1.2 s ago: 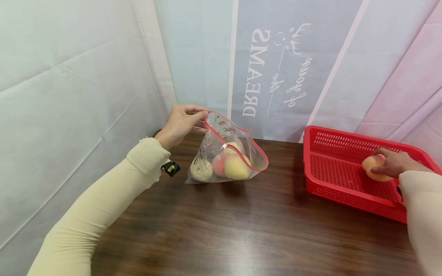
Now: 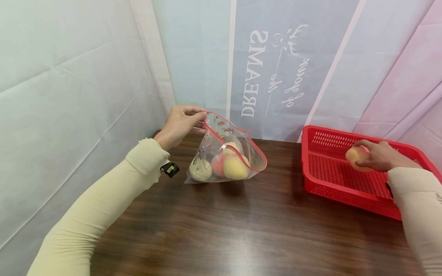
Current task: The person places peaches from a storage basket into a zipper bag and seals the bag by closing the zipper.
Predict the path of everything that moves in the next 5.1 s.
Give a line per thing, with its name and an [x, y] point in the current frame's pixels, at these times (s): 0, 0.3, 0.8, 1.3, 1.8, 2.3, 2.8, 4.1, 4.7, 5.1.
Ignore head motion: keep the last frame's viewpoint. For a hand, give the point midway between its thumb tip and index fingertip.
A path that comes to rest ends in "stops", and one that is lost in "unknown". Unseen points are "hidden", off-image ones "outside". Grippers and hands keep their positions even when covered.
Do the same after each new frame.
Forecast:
yellow-pink peach: hidden [355, 156] [348, 152] [342, 150] [337, 148] [331, 145] [325, 144] [307, 139] [299, 136] [296, 134]

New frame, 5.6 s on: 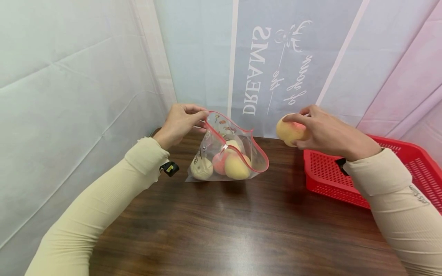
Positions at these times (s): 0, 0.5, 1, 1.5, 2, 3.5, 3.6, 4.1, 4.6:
yellow-pink peach: [292, 130] [287, 129] [282, 129] [274, 129] [265, 133] [243, 140] [242, 139] [242, 148] [242, 151]
right hand: [295, 133] [290, 132] [285, 132] [278, 133] [269, 137] [245, 146] [244, 145] [248, 137] [257, 139]

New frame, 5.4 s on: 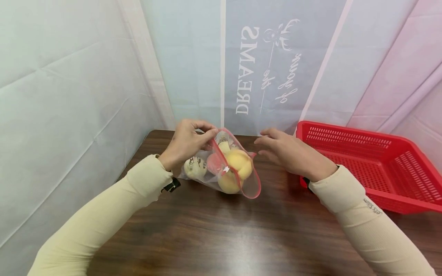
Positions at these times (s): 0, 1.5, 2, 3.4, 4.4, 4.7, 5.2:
yellow-pink peach: [238, 164] [228, 177] [230, 193] [220, 200] [220, 198] [221, 195] [217, 184]
clear zipper bag with red trim: [222, 163] [222, 170] [220, 172] [215, 174] [217, 174] [216, 173] [216, 166]
left hand: [221, 133] [220, 148] [217, 154] [202, 211] [197, 210] [195, 208] [190, 195]
right hand: [262, 152] [251, 165] [252, 165] [255, 168] [260, 165] [262, 162] [260, 155]

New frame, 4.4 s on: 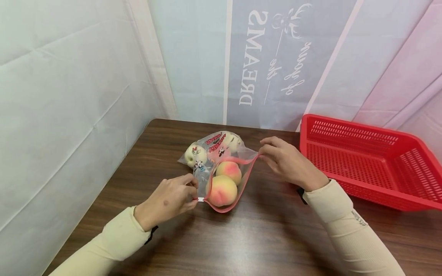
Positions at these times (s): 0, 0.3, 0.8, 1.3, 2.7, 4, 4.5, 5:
yellow-pink peach: [222, 191] [223, 189] [220, 177] [212, 154] [201, 150] [205, 164] [206, 168] [203, 168]
clear zipper bag with red trim: [219, 166] [219, 166] [219, 159] [219, 147] [223, 145] [224, 161] stops
left hand: [198, 202] [196, 201] [191, 188] [184, 161] [193, 156] [207, 185] [206, 190] [203, 197]
right hand: [264, 159] [266, 156] [264, 148] [263, 131] [271, 131] [257, 166] [220, 186] [211, 193]

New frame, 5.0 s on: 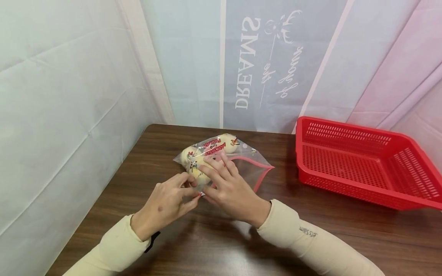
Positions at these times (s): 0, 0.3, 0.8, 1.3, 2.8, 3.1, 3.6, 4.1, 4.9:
left hand: [199, 198] [196, 201] [192, 205] stops
right hand: [207, 194] [205, 197] [203, 199] [206, 200] [211, 200] [212, 199] [213, 198] [217, 196] [219, 196]

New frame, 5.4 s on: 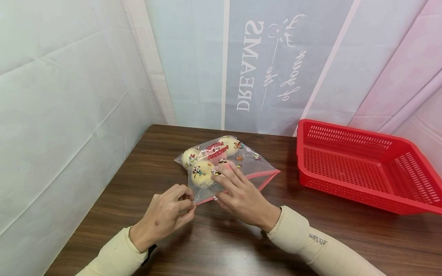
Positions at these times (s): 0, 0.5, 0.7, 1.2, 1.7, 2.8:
right hand: [223, 198] [224, 197] [224, 197] [226, 197] [227, 196] [231, 194]

